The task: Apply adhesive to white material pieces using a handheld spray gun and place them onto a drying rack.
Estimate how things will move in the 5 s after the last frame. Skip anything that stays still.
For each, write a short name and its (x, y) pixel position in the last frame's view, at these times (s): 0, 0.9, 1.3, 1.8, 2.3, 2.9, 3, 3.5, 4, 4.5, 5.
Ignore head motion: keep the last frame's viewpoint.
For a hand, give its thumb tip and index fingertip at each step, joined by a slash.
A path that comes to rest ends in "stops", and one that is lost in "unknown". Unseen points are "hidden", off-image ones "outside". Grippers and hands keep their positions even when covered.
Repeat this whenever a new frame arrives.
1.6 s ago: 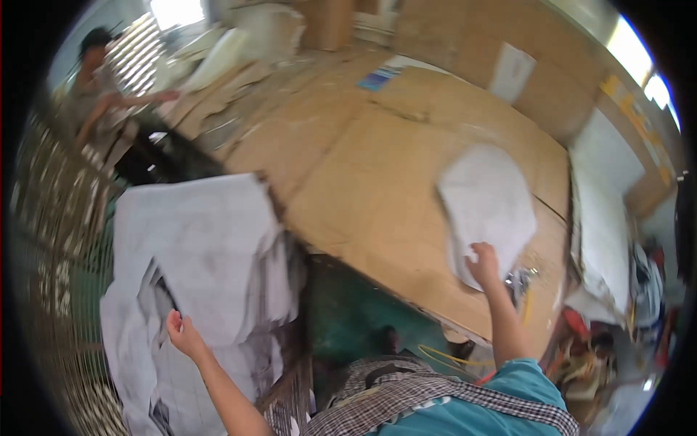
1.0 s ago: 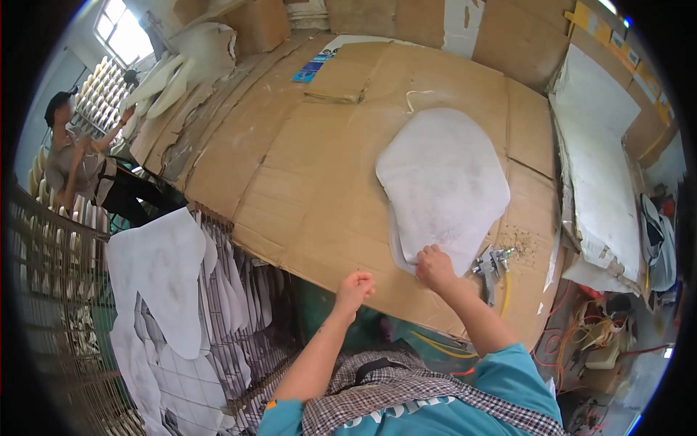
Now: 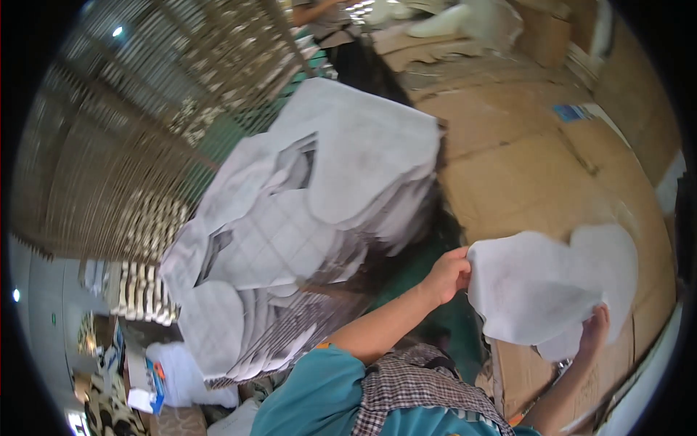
white material piece: (534, 288) (264, 244) (268, 242) (264, 239) (264, 239) (264, 239) (264, 239) (264, 239) hidden hidden hidden
metal spray gun: (568, 372) (568, 372) (568, 372) (568, 372) (568, 372) (568, 372) (570, 369) (576, 385) outside outside outside
hinged wire grid shelf: hidden hidden hidden (170, 174) (169, 149) (193, 119) (195, 123) (322, 221) (398, 172) stops
left hand: (468, 272)/(482, 255) (216, 283)/(216, 273) (216, 271)/(216, 264) (118, 189)/(121, 182) (119, 197)/(123, 187) (249, 218)/(229, 192) (206, 185)/(176, 167) (338, 260)/(325, 251) (480, 279)/(485, 264) (462, 298)/(467, 285) (473, 299)/(478, 286)
right hand: (593, 307)/(595, 302) (318, 266)/(320, 264) (315, 268)/(324, 273) (340, 246)/(344, 249) (399, 257)/(401, 260) (563, 365)/(579, 358) (560, 376)/(577, 370) (559, 389)/(580, 380) outside outside outside

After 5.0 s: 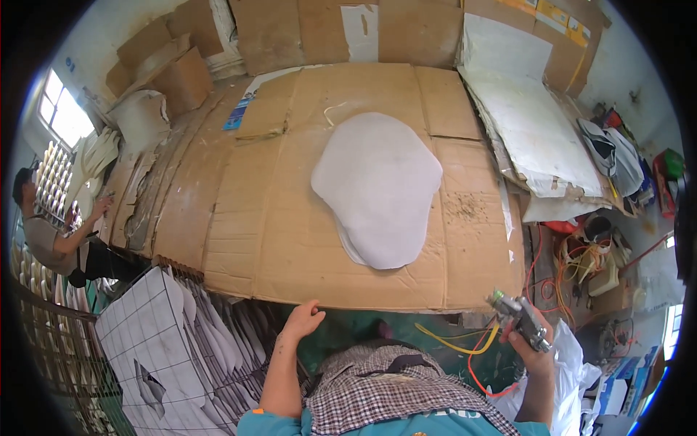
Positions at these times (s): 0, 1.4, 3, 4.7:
white material piece: (377, 185) (381, 187) (268, 289) (237, 314)
metal spray gun: (523, 319) (540, 317) (510, 254) (542, 318)
left hand: (323, 315)/(316, 303) (380, 264)/(376, 275) (214, 299)/(244, 241) (169, 322)/(191, 285)
right hand: (512, 331)/(518, 303) (528, 336)/(530, 306) (509, 270)/(506, 245) (529, 333)/(532, 318)

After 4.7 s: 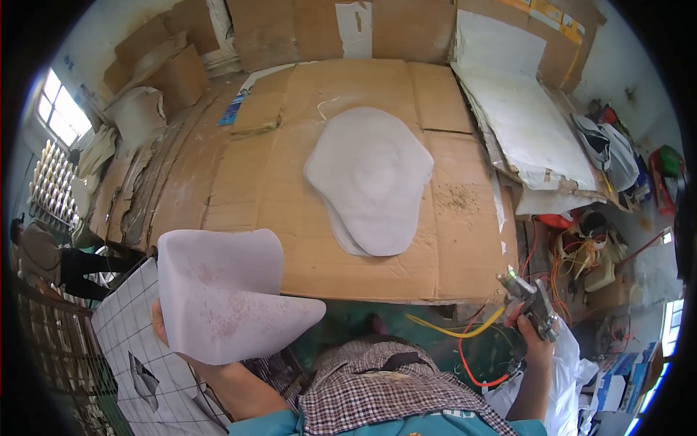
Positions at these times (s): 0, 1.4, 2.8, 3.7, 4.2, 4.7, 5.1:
white material piece: (227, 296) (231, 277) (108, 354) (109, 351) (113, 344) (107, 337) (107, 337)
metal spray gun: (531, 302) (444, 226) hidden hidden hidden hidden (433, 235)
left hand: (160, 304)/(183, 269) (170, 250)/(173, 237) (121, 415)/(123, 410) (126, 374)/(125, 372) (132, 371)/(130, 370) (135, 360)/(129, 359) (143, 277)/(143, 271)
right hand: (520, 319)/(523, 305) (438, 221)/(446, 198) (101, 300)/(100, 281) (124, 275)/(128, 275) (105, 277)/(102, 274) (141, 238)/(141, 236) (347, 241)/(349, 234)

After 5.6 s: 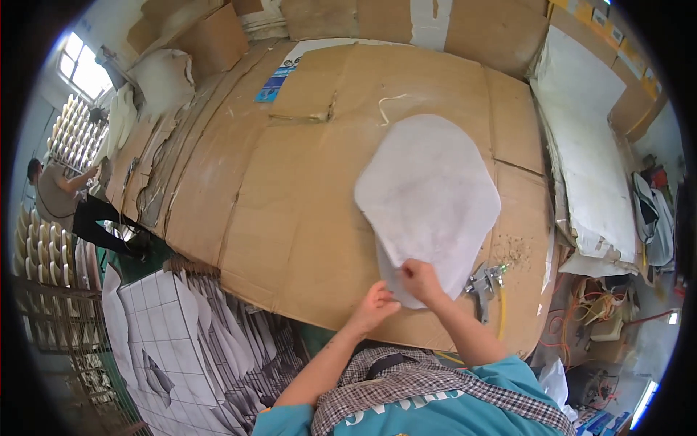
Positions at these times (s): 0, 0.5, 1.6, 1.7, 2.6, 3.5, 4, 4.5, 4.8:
white material piece: (429, 202) (413, 235) (155, 336) (164, 339) (92, 330) (165, 327) (151, 328) (149, 323) (158, 332)
metal spray gun: (484, 286) (484, 286) (484, 286) (484, 286) (484, 286) (484, 286) (479, 281) (517, 327) (518, 419)
left hand: (392, 299)/(389, 290) (375, 292)/(372, 276) (171, 394)/(169, 383) (184, 397)/(180, 386) (102, 393)/(96, 380) (179, 394)/(166, 397) (167, 313)/(165, 310) (163, 288)/(159, 283) (182, 303)/(173, 297)
right hand: (402, 273)/(405, 272) (465, 186)/(468, 181) (147, 236)/(149, 233) (157, 243)/(162, 236) (86, 229)/(85, 216) (401, 224)/(399, 217) (480, 294)/(493, 270) (507, 326)/(523, 303) (502, 394)/(518, 364)

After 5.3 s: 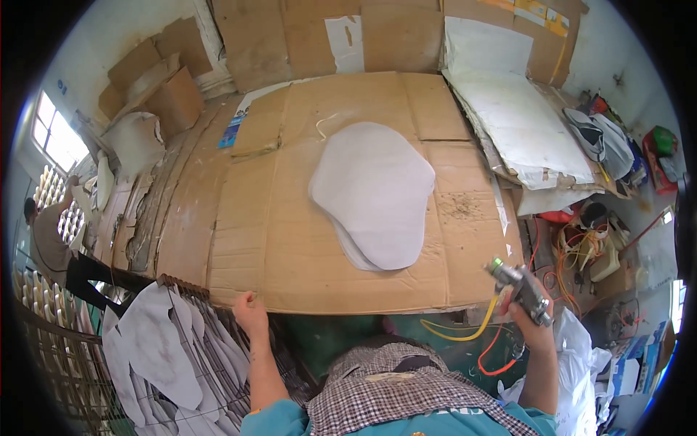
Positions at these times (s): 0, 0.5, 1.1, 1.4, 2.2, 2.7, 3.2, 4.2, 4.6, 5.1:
white material piece: (374, 192) (374, 192) (373, 192) (373, 192) (376, 192) (373, 189) (271, 281) (226, 302) (230, 299) (232, 296)
metal spray gun: (523, 290) (525, 297) (524, 277) (535, 290) (538, 266) (531, 260) (533, 301) (532, 330) (538, 296) (527, 301)
left hand: (255, 303)/(250, 295) (293, 291)/(290, 285) (361, 256)/(355, 250) (365, 253)/(355, 251) (371, 250)/(368, 254) (384, 250)/(378, 243) (188, 284)/(204, 256) (201, 306)/(172, 295) (201, 300)/(176, 291) (199, 298)/(177, 289)
right hand: (509, 311)/(514, 276) (516, 314)/(522, 281) (513, 297)/(516, 267) (525, 309)/(526, 281) (528, 283)/(533, 255) (521, 278)/(524, 257) (525, 320)/(526, 287) (523, 342)/(528, 314) (530, 311)/(531, 301) (514, 322)/(520, 293)

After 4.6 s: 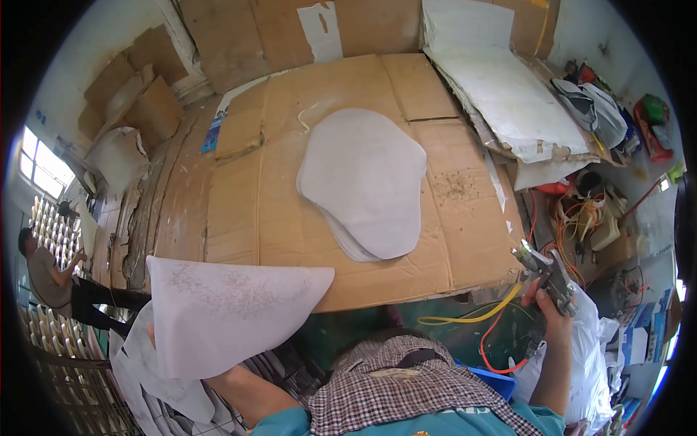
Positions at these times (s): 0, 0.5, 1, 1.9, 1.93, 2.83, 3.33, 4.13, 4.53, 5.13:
white material piece: (225, 311) (228, 307) (234, 306) (243, 285) (242, 283) outside outside stops
white material piece: (363, 181) (363, 181) (363, 181) (363, 181) (363, 181) (363, 181) (363, 181) (360, 181) (346, 231) (311, 315)
metal spray gun: (547, 277) (535, 282) (544, 301) (455, 202) (438, 212) hidden hidden (433, 222) stops
left hand: (195, 318)/(169, 311) (194, 315)/(170, 308) (189, 311)/(177, 305) (160, 313)/(176, 286) (159, 311)/(172, 287) unknown
right hand: (539, 293)/(539, 283) (524, 307)/(528, 275) (535, 319)/(538, 286) (447, 210)/(449, 190) (429, 212)/(428, 195) outside outside (382, 237)/(382, 231) (345, 265)/(346, 263) (334, 211)/(330, 211)

